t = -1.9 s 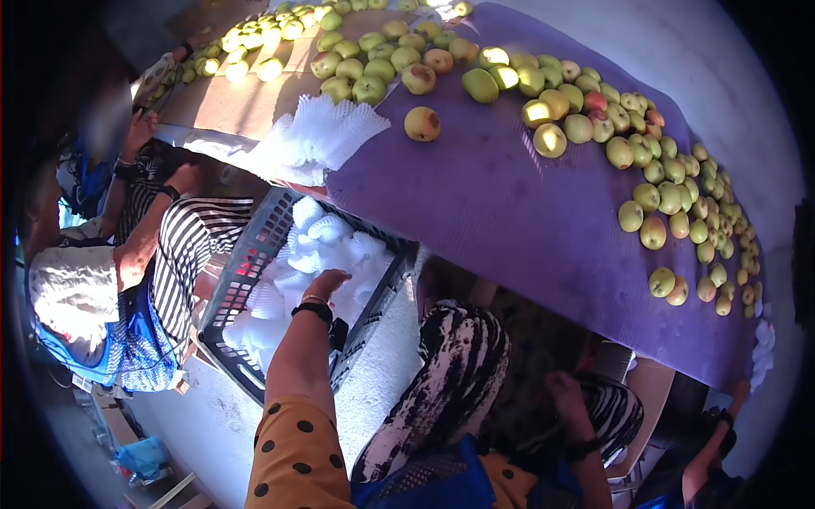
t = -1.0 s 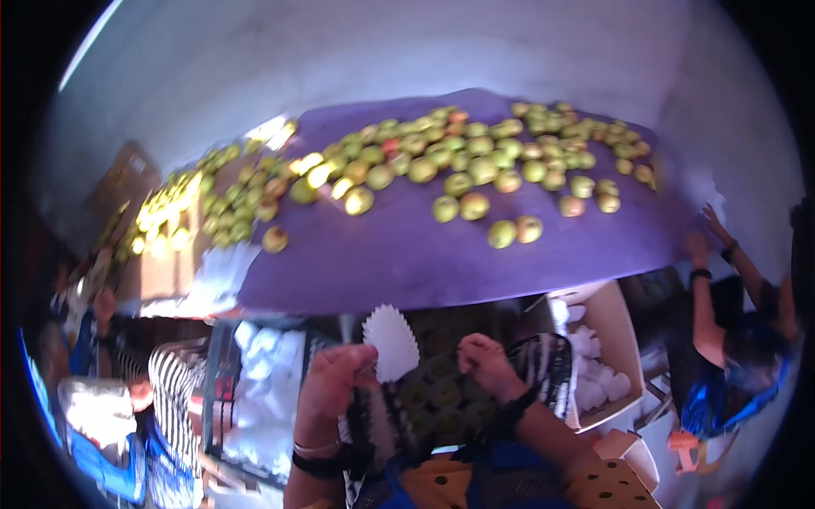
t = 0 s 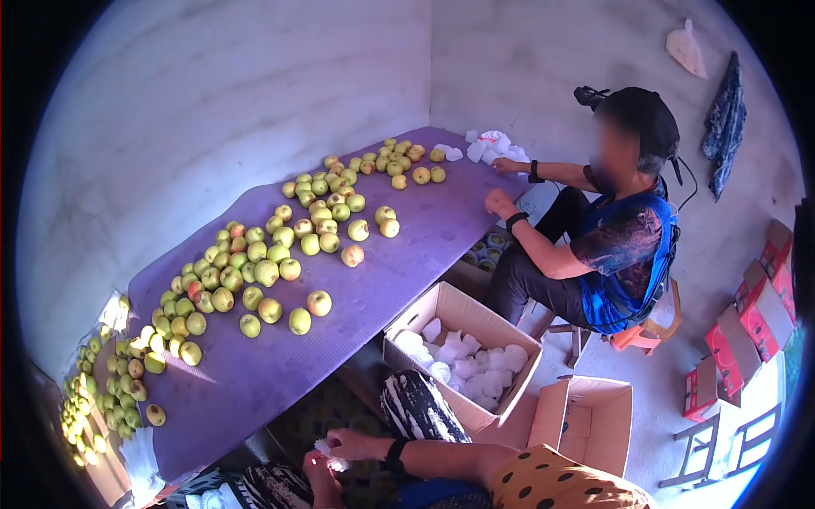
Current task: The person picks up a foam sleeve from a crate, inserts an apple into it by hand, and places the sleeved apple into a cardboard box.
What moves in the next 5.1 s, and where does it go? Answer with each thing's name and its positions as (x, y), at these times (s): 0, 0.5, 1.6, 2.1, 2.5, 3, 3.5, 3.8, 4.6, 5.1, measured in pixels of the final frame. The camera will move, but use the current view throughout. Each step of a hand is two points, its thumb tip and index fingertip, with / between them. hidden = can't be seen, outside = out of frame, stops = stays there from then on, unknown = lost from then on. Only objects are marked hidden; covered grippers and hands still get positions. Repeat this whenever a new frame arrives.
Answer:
white foam net sleeve: (331, 454) (329, 451) (320, 457) (339, 457) (337, 446) (328, 454) (317, 457) (312, 456) hidden hidden
left hand: (330, 458)/(322, 451) (327, 453)/(320, 448) (299, 449)/(315, 439) (311, 447)/(323, 441) (321, 452)/(333, 440) (325, 451)/(315, 439) (314, 454)/(315, 444) (309, 449)/(311, 445) (299, 454)/(309, 469) (304, 454)/(314, 463)
right hand: (331, 453)/(331, 448) (329, 449)/(331, 444) (334, 436)/(327, 436) (331, 443)/(328, 444) (329, 422)/(325, 430) (332, 444)/(337, 446) (329, 476)/(324, 469) (326, 467)/(325, 471) (321, 479)/(318, 473) (313, 482)/(310, 478)

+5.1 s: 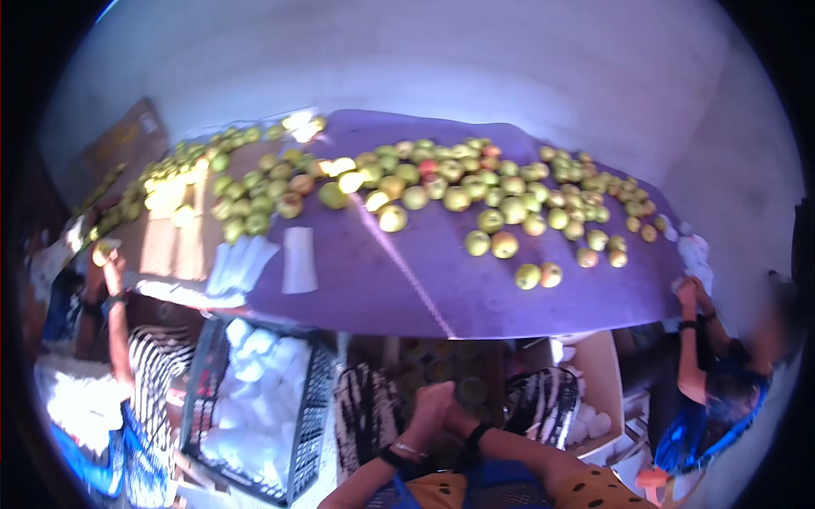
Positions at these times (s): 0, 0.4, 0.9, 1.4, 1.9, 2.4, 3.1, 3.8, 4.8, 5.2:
white foam net sleeve: hidden (426, 411) (433, 412) (431, 412) (428, 401) (455, 391) (446, 383) (457, 394) stops
white foam net sleeve: (299, 260) (299, 260) (440, 247) (457, 234) stops
red-blushed yellow apple: (587, 257) (587, 257) (587, 257) (587, 257) (587, 257) (587, 257) (587, 257) (587, 257) (573, 256) (594, 285)
left hand: (450, 387)/(449, 399) (418, 375)/(423, 386) (422, 379)/(427, 386) (420, 380)/(425, 386) (412, 381)/(418, 375) (449, 381)/(450, 368) (451, 391)/(449, 386) (440, 388)/(440, 384) (443, 380)/(443, 378) (444, 380)/(445, 380)
right hand: (423, 412)/(422, 406) (454, 409)/(459, 386) (404, 298)/(410, 268) (426, 269)/(438, 254) (437, 363)/(440, 367) (456, 390)/(450, 387) (456, 395)/(452, 383) (508, 362)/(506, 358) (571, 260)/(576, 253) (611, 295)/(593, 275)

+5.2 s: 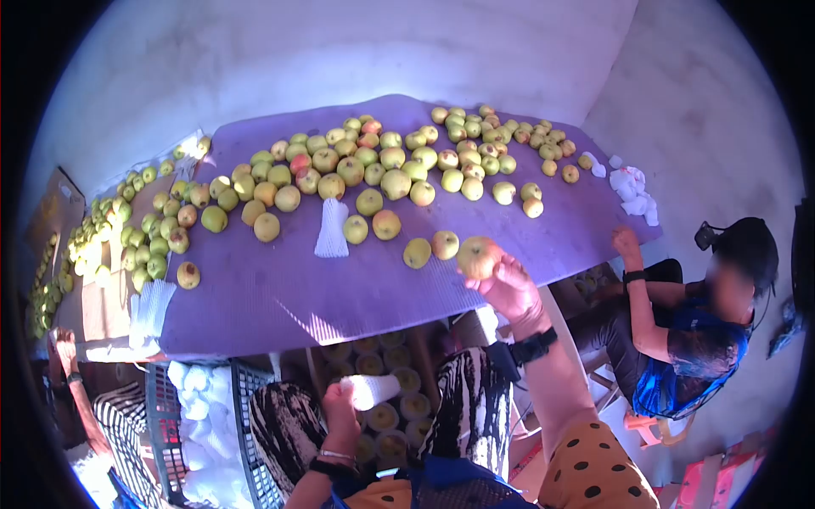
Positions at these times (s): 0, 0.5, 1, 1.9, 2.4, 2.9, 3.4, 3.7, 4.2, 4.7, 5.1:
white foam net sleeve: (371, 391) (347, 397) (352, 395) (376, 385) (369, 394) (368, 399) (375, 400) (374, 399) (374, 389) stops
red-blushed yellow apple: (478, 257) (370, 403) (366, 409) (382, 386) (370, 395) (368, 398) (374, 399) (369, 399) (366, 395) (368, 396) (374, 397)
left hand: (351, 385)/(353, 384) (345, 391)/(342, 391) (353, 393)/(347, 393) (371, 397)/(365, 392) (372, 399)/(363, 386) (380, 404)/(367, 383) (385, 410)/(371, 386) (379, 404)/(365, 384) (366, 397)/(358, 382) (365, 397)/(360, 382) (371, 398)/(366, 384)
right hand: (500, 265)/(476, 244) (380, 415)/(366, 386) (377, 414)/(361, 398) (379, 403)/(386, 370) (380, 408)/(378, 375) (385, 399)/(382, 383) (386, 391)/(387, 387) (387, 392)/(384, 383) (400, 374)/(406, 362) (397, 374)/(400, 373) (391, 383)/(390, 376)

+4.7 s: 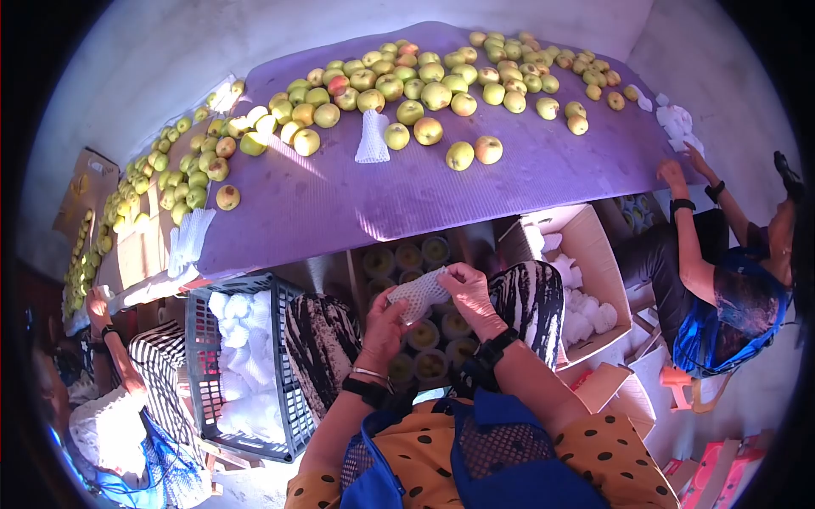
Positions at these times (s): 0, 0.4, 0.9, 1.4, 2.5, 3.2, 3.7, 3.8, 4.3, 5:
white foam net sleeve: (416, 295) (420, 296) (399, 288) (401, 296) (408, 300) (411, 342) (393, 331) (395, 326) (430, 258) hidden
red-blushed yellow apple: (407, 302) (413, 304) (400, 297) (402, 297) (406, 296) (414, 340) (396, 329) (397, 322) (431, 259) hidden
left hand: (404, 302)/(400, 288) (410, 303)/(407, 290) (392, 297)/(400, 282) (382, 299)/(394, 279) (379, 292)/(399, 282) (401, 320)/(417, 325) (377, 312)/(396, 314) (373, 309)/(395, 312) (375, 301)/(391, 308) (389, 302)/(399, 308)
right hand: (438, 277)/(442, 277) (431, 287)/(431, 280) (406, 312)/(401, 302) (424, 297)/(429, 282) (432, 294)/(425, 286) (417, 346)/(410, 311) (393, 345)/(385, 312) (393, 335)/(385, 306) (428, 262)/(427, 239) (438, 268)/(435, 254)

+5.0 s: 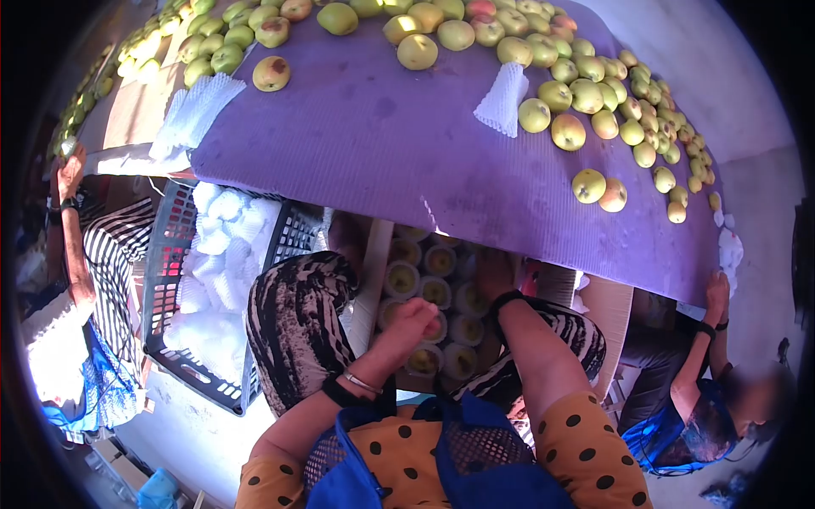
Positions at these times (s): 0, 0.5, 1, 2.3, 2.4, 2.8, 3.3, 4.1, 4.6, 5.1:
white foam net sleeve: (503, 99) (503, 99) (503, 99) (433, 331) (437, 330) (422, 342) (436, 326) (438, 313) (443, 312) (436, 307)
left hand: (432, 306)/(438, 314) (435, 312)/(440, 318) (441, 316)/(444, 322) (431, 318)/(439, 296) (438, 323)/(444, 307) (415, 308)/(426, 334) (427, 316)/(444, 321) (428, 319)/(426, 315) (448, 327)/(447, 319) (424, 307)/(425, 300)
right hand: (478, 266)/(482, 250) (480, 266)/(482, 253) (473, 252)/(484, 246) (453, 355)/(456, 329) (431, 367)/(434, 334) (409, 360)/(412, 348) (423, 343)/(428, 333) (450, 337)/(466, 314) (452, 324)/(452, 310) (527, 192)/(536, 171)

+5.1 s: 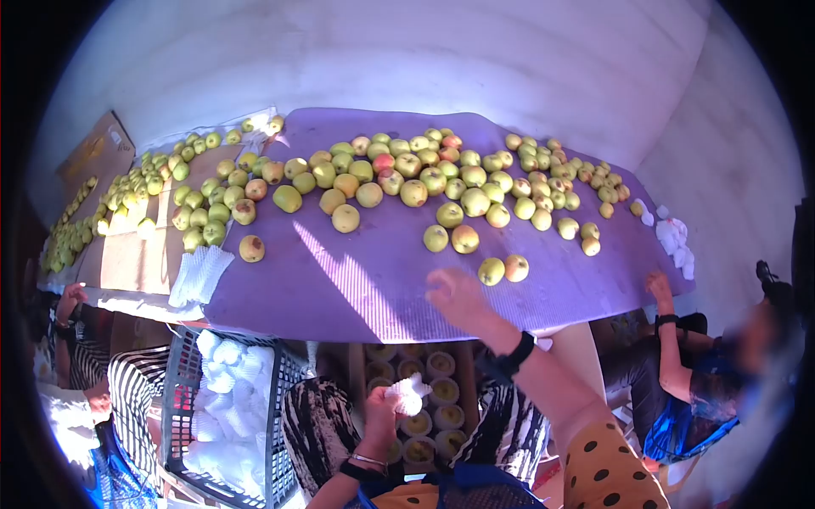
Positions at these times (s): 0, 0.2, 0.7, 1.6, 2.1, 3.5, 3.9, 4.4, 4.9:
white foam net sleeve: (407, 394) (405, 390) (408, 389) (400, 388) (395, 388) (408, 394) (425, 397) (428, 391) (422, 399)
green apple with brown spots: (414, 192) (414, 192) (414, 192) (397, 267) (418, 404) (427, 413) (434, 397) (434, 394) (420, 400)
left hand: (398, 396)/(398, 391) (396, 392)/(396, 388) (398, 391)/(398, 387) (393, 388)/(391, 386) (394, 392)/(390, 389) (407, 395)/(401, 394) (411, 397)/(410, 393) (420, 406)/(413, 401) (419, 402)/(409, 390)
right hand: (430, 296)/(433, 281) (420, 227)/(425, 208) (418, 188)/(417, 183) (399, 290)/(402, 249) (419, 422)/(424, 385) (439, 417)/(420, 403) (430, 408)/(433, 384) (427, 407)/(444, 376) (428, 414)/(436, 382)

